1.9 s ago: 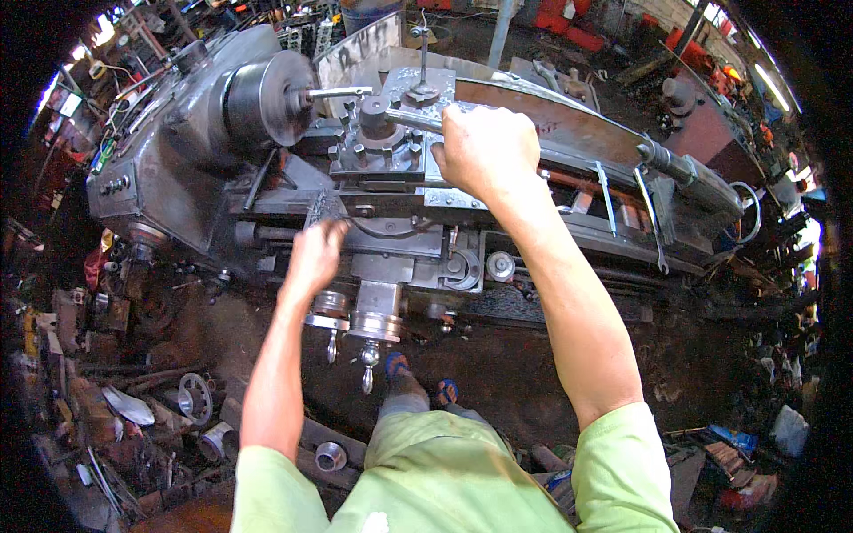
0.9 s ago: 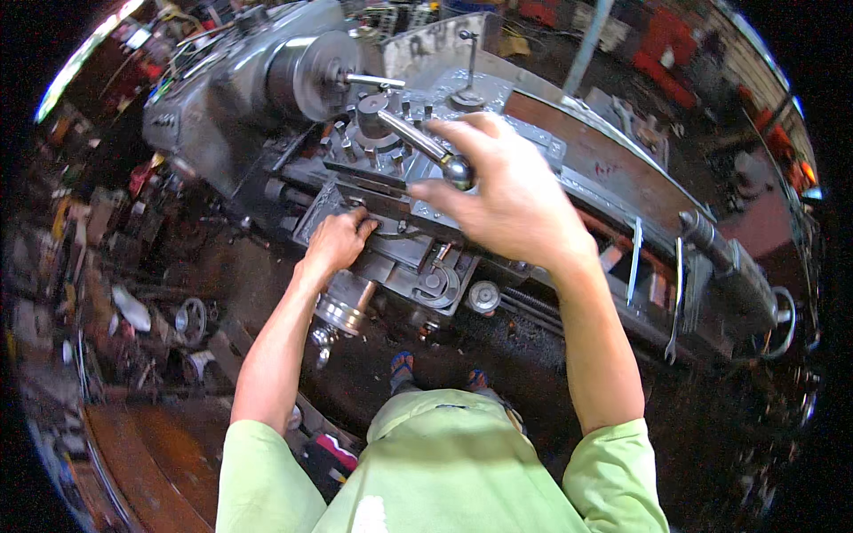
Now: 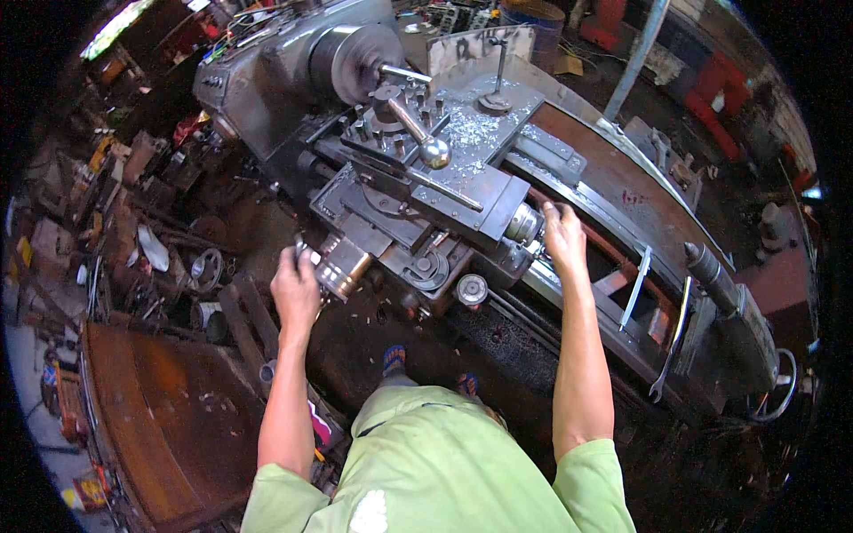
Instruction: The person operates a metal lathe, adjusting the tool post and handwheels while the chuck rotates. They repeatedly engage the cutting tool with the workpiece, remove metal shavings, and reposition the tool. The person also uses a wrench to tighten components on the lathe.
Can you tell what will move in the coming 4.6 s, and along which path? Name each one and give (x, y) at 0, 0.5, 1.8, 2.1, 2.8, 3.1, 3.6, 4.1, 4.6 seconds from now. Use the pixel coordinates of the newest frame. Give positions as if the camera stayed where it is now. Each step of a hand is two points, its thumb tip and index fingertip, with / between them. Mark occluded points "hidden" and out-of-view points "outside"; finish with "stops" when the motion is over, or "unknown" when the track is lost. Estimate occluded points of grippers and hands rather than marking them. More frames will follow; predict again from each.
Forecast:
chrome cross-slide ball crank: (301, 256) (314, 286) (314, 300) stops
small steel cutting tool bit: hidden hidden (387, 208) (387, 211) (365, 203) (369, 205) (312, 195) (361, 161) (382, 160)
left hand: (307, 252)/(303, 251) (330, 267)/(328, 259) (384, 212)/(388, 216) (385, 211)/(389, 213) (377, 204)/(366, 206) (379, 207)/(369, 211) (315, 194)/(316, 195) (356, 160)/(364, 159) (378, 163)/(384, 164)
right hand: (546, 204)/(556, 206) (555, 207)/(562, 215) (578, 248)/(603, 247) (596, 308)/(613, 304) (601, 326)/(608, 319) (600, 310)/(607, 303) (596, 298)/(602, 290) (570, 271)/(586, 268) (571, 309)/(587, 305)

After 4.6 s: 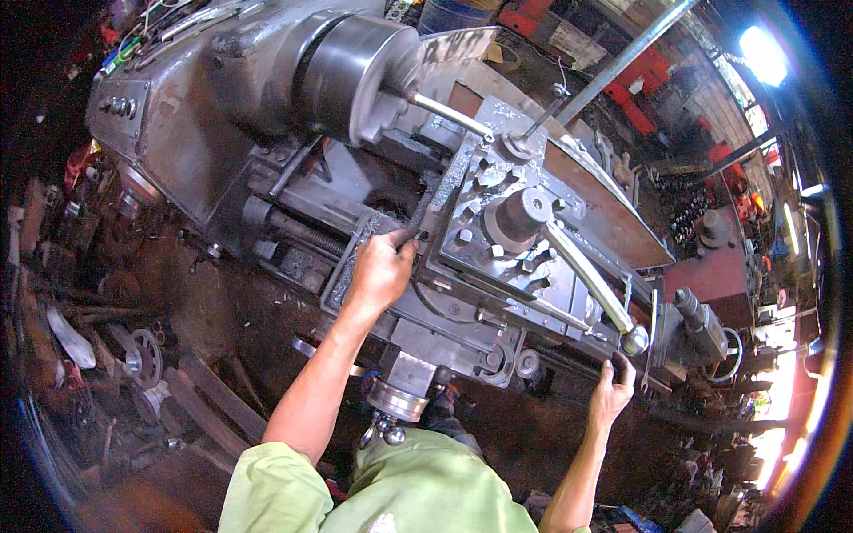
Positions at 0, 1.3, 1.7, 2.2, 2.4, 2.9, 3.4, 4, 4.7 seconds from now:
small steel cutting tool bit: (414, 235) (419, 220) (425, 219) (419, 230) (421, 231) hidden hidden hidden hidden
left hand: (415, 242)/(413, 238) (419, 229)/(410, 220) (413, 228)/(410, 214) (411, 239)/(414, 226) (410, 247)/(416, 229) (386, 241)/(379, 234) (375, 236)/(377, 227) (393, 250)/(392, 234) (361, 266)/(358, 255)
right hand: (608, 362)/(618, 355) (618, 365)/(623, 357) (616, 365)/(621, 358) (602, 362)/(605, 356) (606, 360)/(608, 355) (617, 356)/(617, 350) (616, 344)/(616, 339) (612, 341)/(612, 336) (604, 357)/(611, 348)

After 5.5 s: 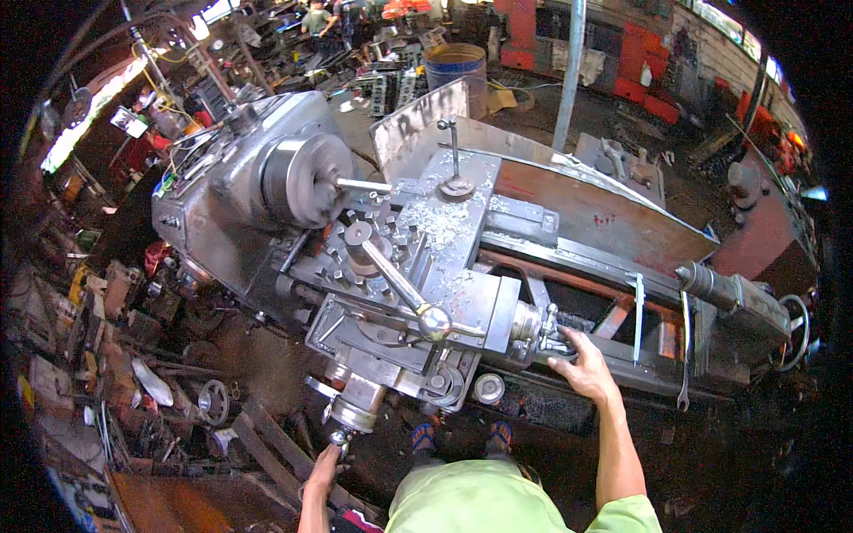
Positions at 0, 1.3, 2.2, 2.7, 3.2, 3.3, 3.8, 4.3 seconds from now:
left hand: (336, 444)/(341, 442) (380, 460)/(377, 462) (343, 434)/(334, 421) (352, 438)/(322, 418) (352, 440)/(320, 419) (350, 438)/(318, 414) (359, 428)/(336, 407) (361, 427)/(340, 401)
right hand: (551, 362)/(563, 329) (555, 338)/(563, 310) (553, 343)/(562, 309) (552, 342)/(561, 309) (552, 341)/(561, 310) (554, 342)/(563, 311) (561, 362)/(561, 340) (560, 352)/(558, 345)

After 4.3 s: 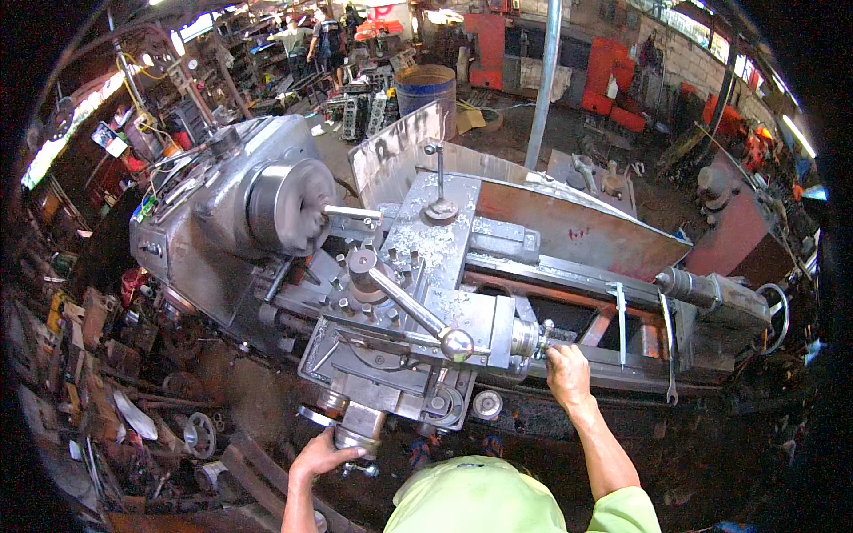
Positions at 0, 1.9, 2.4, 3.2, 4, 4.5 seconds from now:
left hand: (363, 453)/(336, 429) (539, 379)/(544, 344) (540, 355)/(544, 325) (539, 344)/(541, 319) (427, 384)/(403, 373) (406, 366)/(392, 373)
right hand: (552, 363)/(550, 356) (542, 344)/(541, 336) (539, 335)/(536, 333) (553, 356)/(553, 323) (544, 355)/(537, 328) (545, 353)/(537, 333)

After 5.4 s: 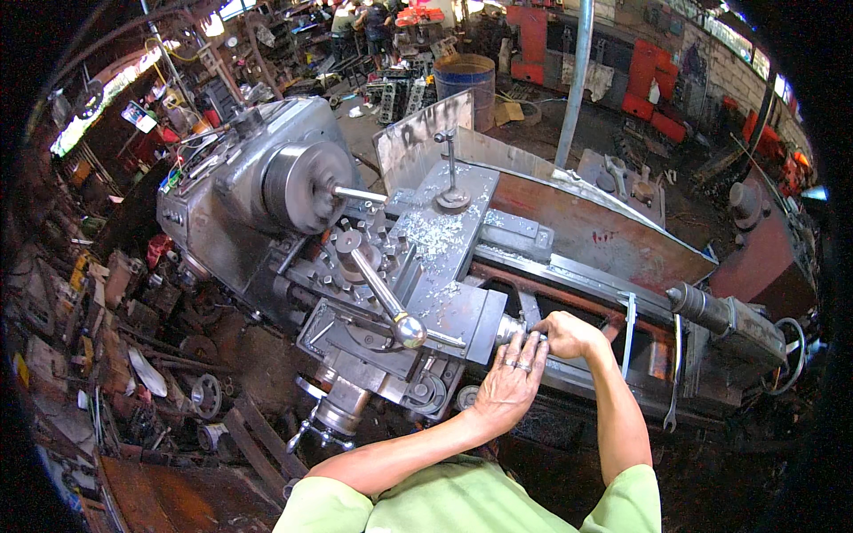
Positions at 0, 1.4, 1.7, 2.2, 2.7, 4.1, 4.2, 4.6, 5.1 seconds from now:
left hand: (530, 377)/(542, 340) (526, 352)/(536, 318) (525, 358)/(532, 328) (530, 355)/(539, 319) (528, 360)/(536, 327) (521, 353)/(530, 325) (520, 357)/(528, 329) (526, 348)/(540, 309) (527, 356)/(536, 323)
right hand: (541, 349)/(533, 336) (545, 352)/(550, 325) (530, 354)/(541, 331) (525, 348)/(538, 342) (531, 338)/(537, 343) (535, 359)/(538, 329) (537, 357)/(538, 332) (536, 352)/(541, 341) (537, 344)/(546, 345)

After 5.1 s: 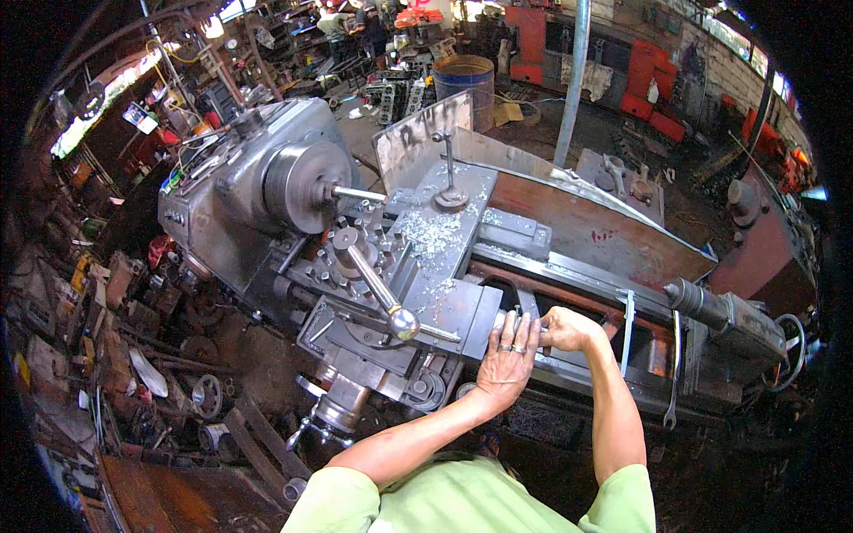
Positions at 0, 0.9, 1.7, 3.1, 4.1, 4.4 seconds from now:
left hand: (525, 353)/(533, 320) (519, 348)/(531, 315) (525, 351)/(545, 311) (526, 336)/(532, 307) (519, 350)/(533, 315) (522, 376)/(529, 332)
right hand: (535, 341)/(544, 342) (534, 332)/(533, 324) (522, 345)/(534, 338) (533, 328)/(532, 325) stops

